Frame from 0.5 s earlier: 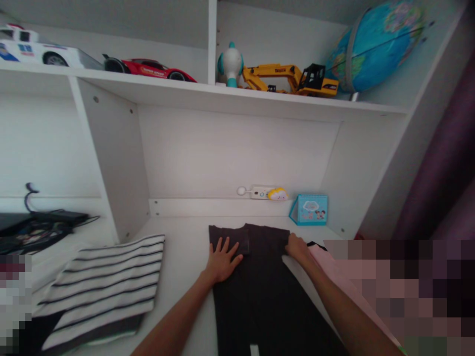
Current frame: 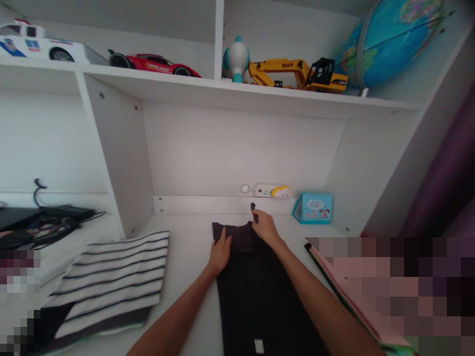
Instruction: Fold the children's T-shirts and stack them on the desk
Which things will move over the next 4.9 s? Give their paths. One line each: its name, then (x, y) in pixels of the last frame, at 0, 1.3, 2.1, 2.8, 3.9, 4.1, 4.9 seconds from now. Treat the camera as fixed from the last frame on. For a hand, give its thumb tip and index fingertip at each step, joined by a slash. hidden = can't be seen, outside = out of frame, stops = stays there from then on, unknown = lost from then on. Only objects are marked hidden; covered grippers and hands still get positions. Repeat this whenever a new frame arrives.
dark T-shirt with animal print: (258, 292) (253, 305) (253, 285) (249, 290) (256, 312) (258, 318) (243, 284)
left hand: (230, 240)/(230, 231) (231, 246)/(231, 232) (268, 237)/(258, 222) (254, 236)/(248, 223) unknown
right hand: (256, 225)/(251, 215) (299, 346)/(282, 332) unknown

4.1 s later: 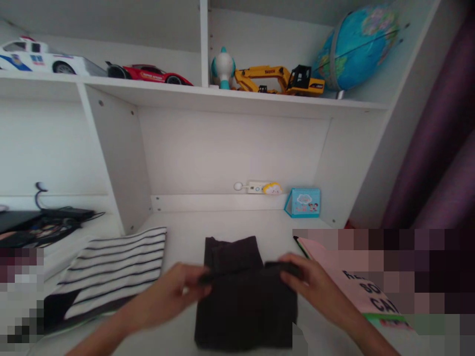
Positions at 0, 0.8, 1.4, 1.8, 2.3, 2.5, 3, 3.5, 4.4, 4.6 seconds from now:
dark T-shirt with animal print: (242, 292) (235, 272) (243, 223) (242, 289) (233, 295) (215, 301) (234, 268) (244, 268) (240, 252) (240, 252)
left hand: (212, 270)/(213, 273) (210, 243)/(209, 236) (214, 218)/(212, 209) (226, 266)/(231, 256) (231, 260)/(230, 248) (215, 246)/(216, 233) (218, 246)/(217, 232) (234, 262)/(224, 242) (239, 256)/(228, 236) (243, 280)/(236, 254)
right hand: (275, 259)/(271, 256) (252, 241)/(254, 236) (271, 216)/(274, 212) (272, 272)/(261, 269) (258, 295)/(256, 300) (239, 322)/(232, 314) (237, 285)/(241, 260) (245, 248)/(251, 235) (243, 256)/(250, 237) (246, 273)/(253, 250)

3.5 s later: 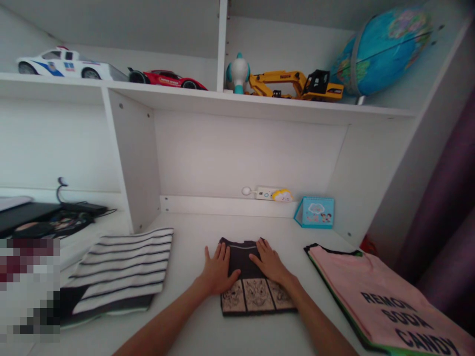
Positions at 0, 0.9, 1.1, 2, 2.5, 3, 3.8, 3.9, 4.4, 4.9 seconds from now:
dark T-shirt with animal print: (249, 277) (246, 260) (246, 260) (254, 266) (342, 254) (389, 291) (447, 336) stops
white T-shirt with black stripes: (122, 267) (122, 267) (122, 267) (122, 267) (122, 267) (122, 267) (122, 267) (122, 267) (129, 268) (214, 227)
left hand: (240, 270)/(230, 247) (245, 264)/(235, 241) (249, 291)/(242, 261) (234, 262)/(232, 260) (314, 253)/(299, 230) (358, 280)/(333, 253) (252, 261)/(252, 251) (209, 247)/(210, 243) (157, 233)/(159, 232) (266, 225)/(274, 223)
right hand: (252, 255)/(258, 242) (249, 265)/(257, 245) (252, 283)/(259, 259) (271, 259)/(276, 265) (360, 247)/(358, 246) (415, 282)/(415, 284) unknown

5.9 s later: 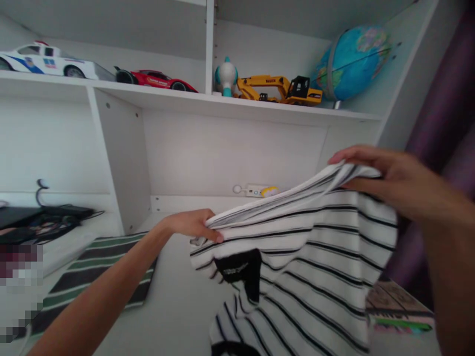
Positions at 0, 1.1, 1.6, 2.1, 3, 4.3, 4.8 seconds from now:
white T-shirt with black stripes: (304, 267) hidden hidden (239, 280) (231, 268) (232, 278) (232, 278)
green and gray striped T-shirt: (100, 272) (100, 272) (100, 272) (100, 272) (100, 272) (103, 272) (75, 274)

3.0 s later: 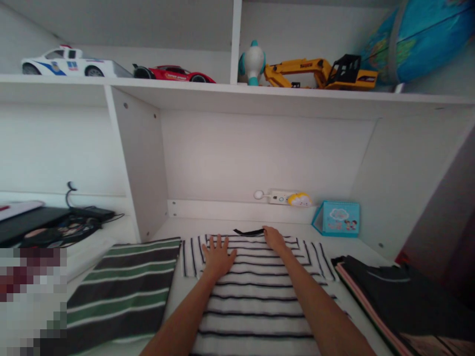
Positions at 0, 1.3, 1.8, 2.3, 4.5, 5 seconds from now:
white T-shirt with black stripes: (256, 289) (259, 305) (259, 305) (259, 305) hidden (283, 310)
green and gray striped T-shirt: (122, 292) (114, 292) (80, 301) (13, 317) (108, 282) (108, 282)
left hand: (236, 250)/(228, 237) (164, 241)/(165, 241) unknown
right hand: (262, 232)/(264, 228) (274, 254)/(269, 251) stops

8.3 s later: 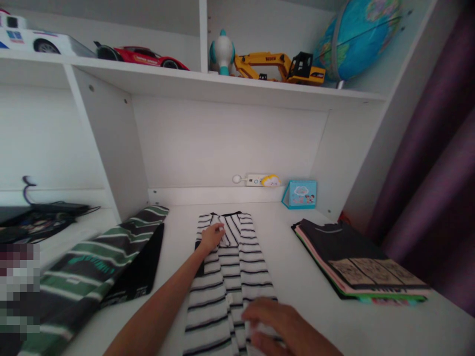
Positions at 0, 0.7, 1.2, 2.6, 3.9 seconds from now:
white T-shirt with black stripes: (229, 277) (232, 271) (231, 265) (230, 272) (231, 279)
left hand: (223, 230)/(224, 226) (252, 256)/(250, 239) stops
right hand: (251, 340)/(239, 322) (259, 267)/(248, 267) (244, 215)/(245, 214) (212, 229)/(212, 224) outside/(256, 333)

